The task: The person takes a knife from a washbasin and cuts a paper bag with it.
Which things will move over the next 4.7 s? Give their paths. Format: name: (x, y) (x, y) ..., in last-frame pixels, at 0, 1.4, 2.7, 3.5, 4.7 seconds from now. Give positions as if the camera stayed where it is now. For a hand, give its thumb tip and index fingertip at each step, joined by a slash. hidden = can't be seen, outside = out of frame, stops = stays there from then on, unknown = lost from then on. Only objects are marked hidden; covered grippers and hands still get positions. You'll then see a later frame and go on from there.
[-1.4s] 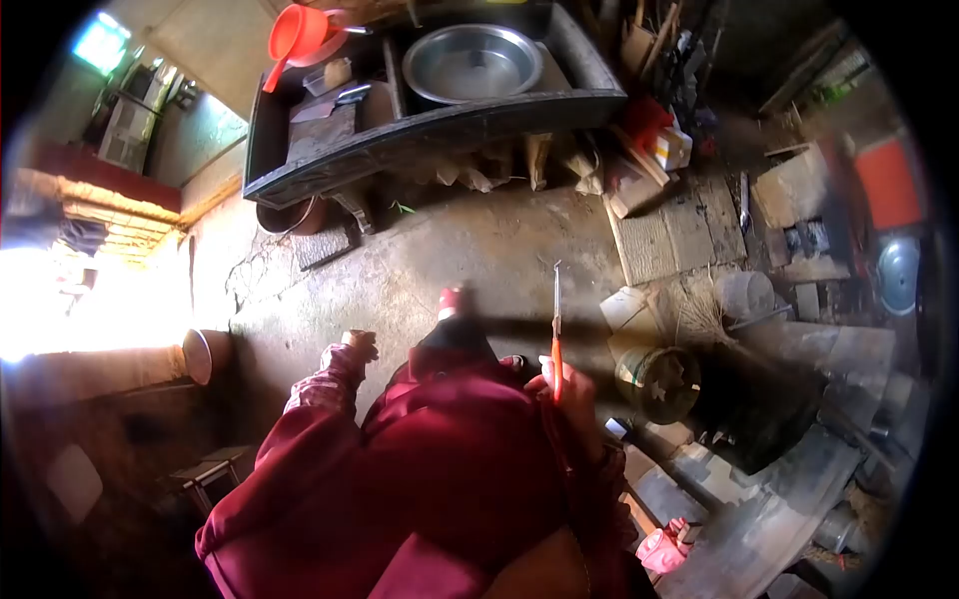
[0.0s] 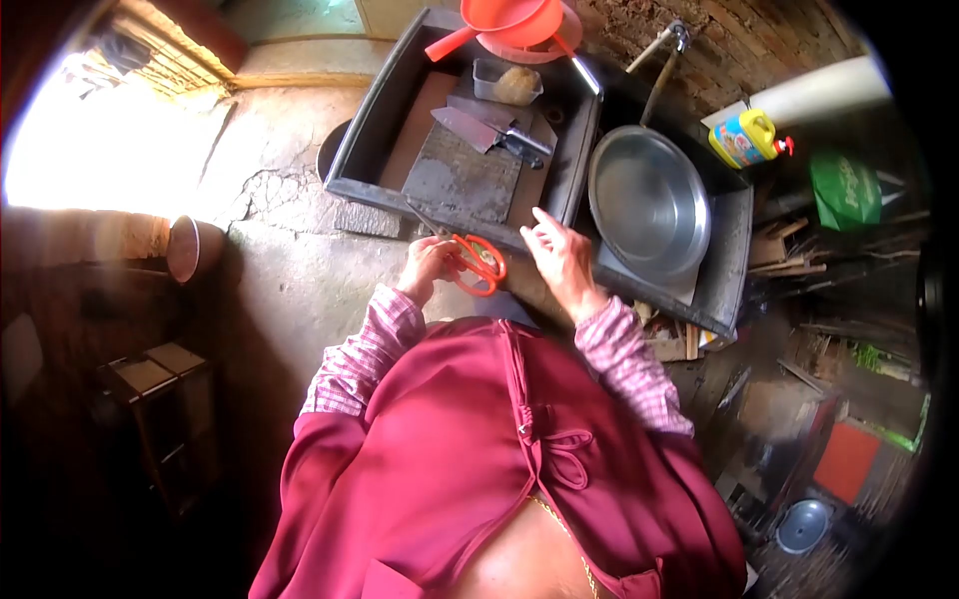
orange-handled scissors: (463, 255) (476, 192) stops
kitchen knife with black handle: (482, 132) (462, 161) (317, 64) (133, 138) (171, 33)
left hand: (453, 244)/(460, 252) (434, 216)/(427, 227) (297, 373)/(301, 377) (156, 289)/(161, 296) (177, 41)/(184, 45)
right hand: (527, 233)/(536, 211) (504, 187)/(511, 172) (353, 68)/(348, 50) (147, 126)/(147, 113) (173, 45)/(185, 36)

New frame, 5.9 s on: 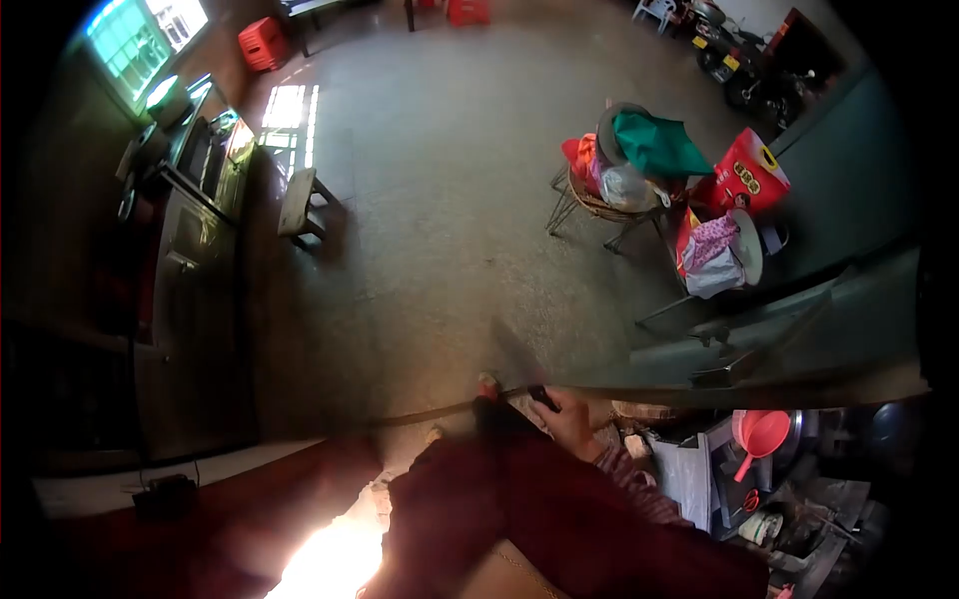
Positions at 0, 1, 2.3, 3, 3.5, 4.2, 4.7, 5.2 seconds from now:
kitchen knife with black handle: (524, 364) (562, 191) (553, 33) (590, 23) (636, 39) (692, 58) (715, 73) (741, 97)
left hand: (391, 496)/(396, 502) (379, 335)/(381, 343) (434, 120)/(432, 125) outside outside outside (726, 7)/(725, 8) (765, 91)/(757, 91)
right hand: (534, 403)/(537, 390) (562, 213)/(566, 214) (556, 38)/(557, 43) (584, 21)/(585, 28) (634, 35)/(633, 42) (690, 53)/(689, 60) (710, 65)/(703, 65) (733, 84)/(730, 89)

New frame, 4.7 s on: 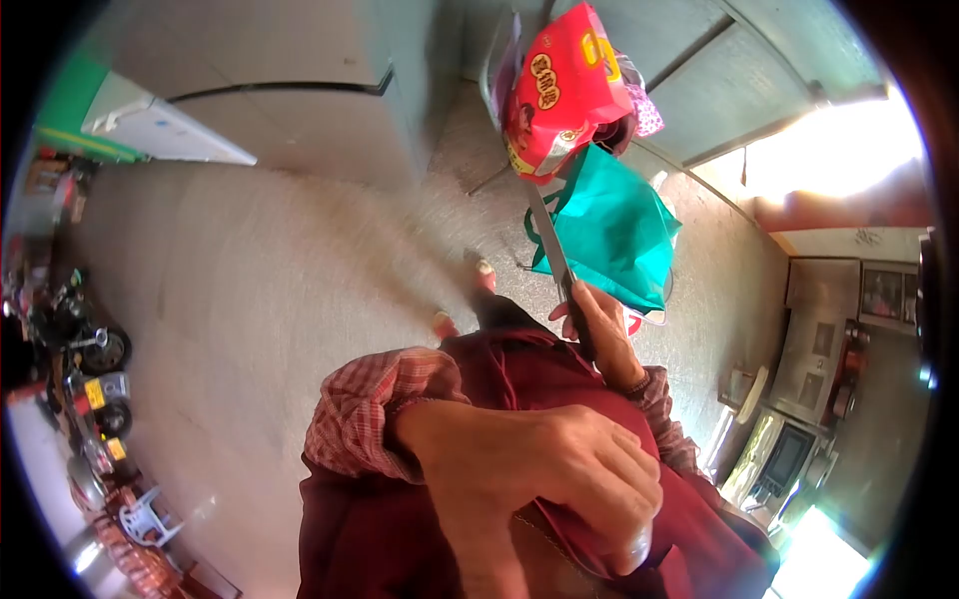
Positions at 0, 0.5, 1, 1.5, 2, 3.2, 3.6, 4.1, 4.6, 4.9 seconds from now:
kitchen knife with black handle: (554, 258) (598, 139) (653, 155) (625, 115) (640, 94) (619, 68) (616, 65) (607, 68) (609, 61) (602, 65)
left hand: outside/(655, 574) (548, 57)/(561, 87) (618, 70)/(597, 82) (565, 72)/(565, 80) (564, 71)/(565, 80) (582, 75)/(579, 81) (580, 79)/(584, 84) (583, 79)/(584, 87) (578, 78)/(576, 83) (578, 78)/(577, 83)
right hand: (579, 283)/(563, 305) (628, 172)/(604, 179) (667, 177)/(644, 181) (632, 126)/(626, 132) (663, 108)/(649, 118) (657, 93)/(646, 82) (650, 89)/(644, 80) (635, 88)/(627, 80) (634, 81)/(634, 76) (627, 84)/(626, 79)

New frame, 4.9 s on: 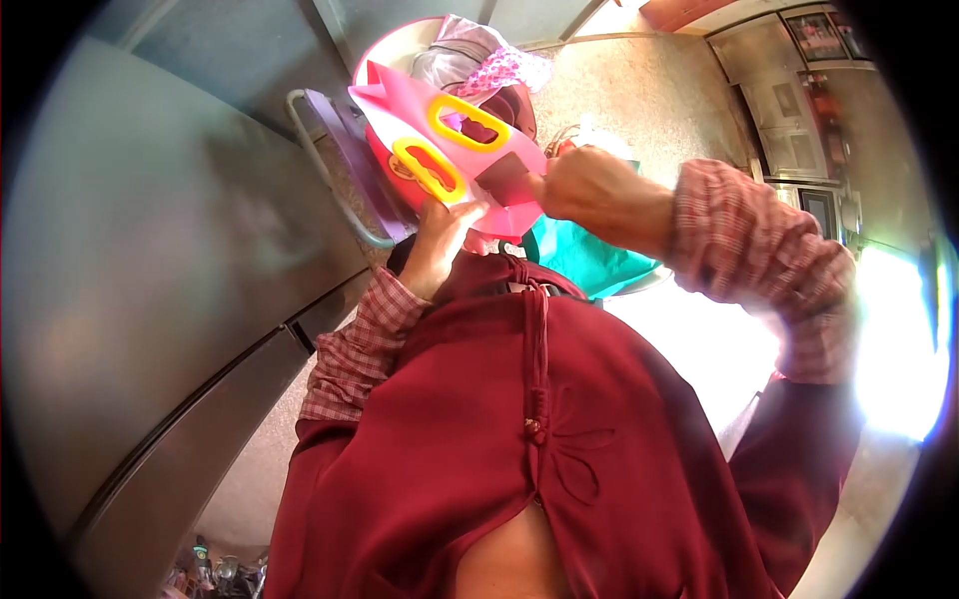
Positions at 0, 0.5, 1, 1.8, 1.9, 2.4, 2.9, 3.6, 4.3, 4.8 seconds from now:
kitchen knife with black handle: (509, 180) (511, 163) (522, 161) (524, 174) (510, 175) (488, 165) (497, 155) (484, 165) (519, 139) (572, 184)
left hand: (485, 204)/(486, 205) (478, 202)/(489, 211) (463, 213)/(472, 217) (463, 188)/(467, 192) (467, 185)/(473, 190) (464, 188)/(473, 195) (462, 189)/(469, 195) (453, 206)/(464, 189) (452, 197)/(459, 200) (459, 189)/(462, 196)
right hand: (562, 193)/(553, 180) (572, 174)/(565, 161) (596, 172)/(567, 155) (596, 190)/(567, 169) (568, 195)/(549, 182) (537, 176)/(524, 166) (561, 169)/(538, 153) (537, 182)/(525, 168) (591, 152)/(568, 125) (642, 227)/(612, 241)

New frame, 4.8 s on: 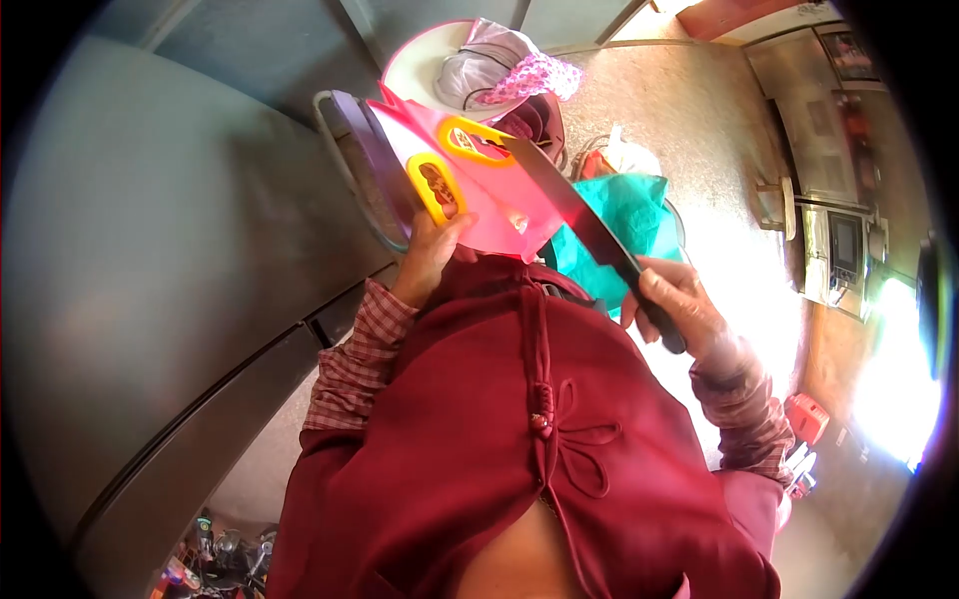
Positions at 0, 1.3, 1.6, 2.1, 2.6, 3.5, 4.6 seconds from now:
kitchen knife with black handle: (581, 219) (501, 177) (494, 171) (483, 161) (526, 189) (587, 171) (549, 212)
red paper bag with yellow handles: (469, 174) (463, 169) (467, 156) (453, 153) (465, 169) (466, 148) (463, 170)
left hand: (472, 211)/(476, 217) (422, 149)/(427, 152) (436, 144)/(425, 155) (439, 150)/(426, 158) (463, 197)/(456, 200) (607, 200)/(603, 224) (482, 213)/(483, 236)
right hand: (646, 271)/(618, 278) (559, 206)/(539, 223) (548, 203)/(531, 213) (534, 189)/(520, 203) (594, 225)/(571, 233) (645, 270)/(622, 276) (616, 258)/(607, 237)

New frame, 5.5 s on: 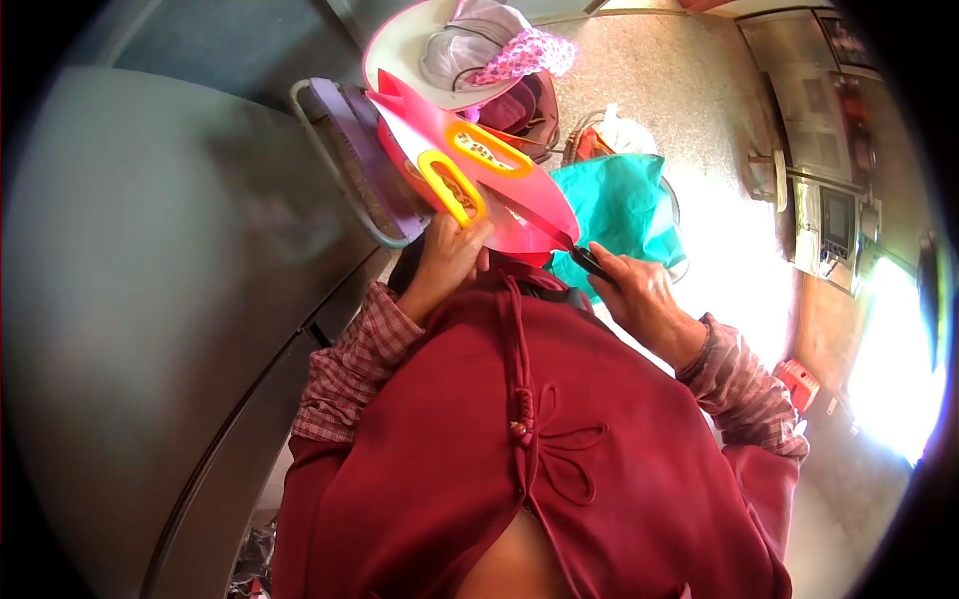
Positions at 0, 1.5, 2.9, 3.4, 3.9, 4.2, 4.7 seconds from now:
kitchen knife with black handle: (542, 226) (537, 191) (514, 213) (516, 212) (508, 208) (512, 211) (512, 202)
red paper bag with yellow handles: (470, 169) (468, 167) (465, 173) (456, 172) (456, 170) (455, 170) (445, 161)
left hand: (486, 222)/(481, 255) (479, 254)/(486, 240) (488, 224)/(489, 244) (485, 229)/(481, 252) (487, 230)/(477, 251) (486, 238)/(474, 252) (484, 202)/(476, 214)
right hand: (597, 278)/(590, 246) (595, 214)/(594, 219) (533, 249)/(540, 259) (541, 246)/(554, 265) (530, 241)/(543, 257) (543, 248)/(549, 266) (549, 245)/(556, 253)

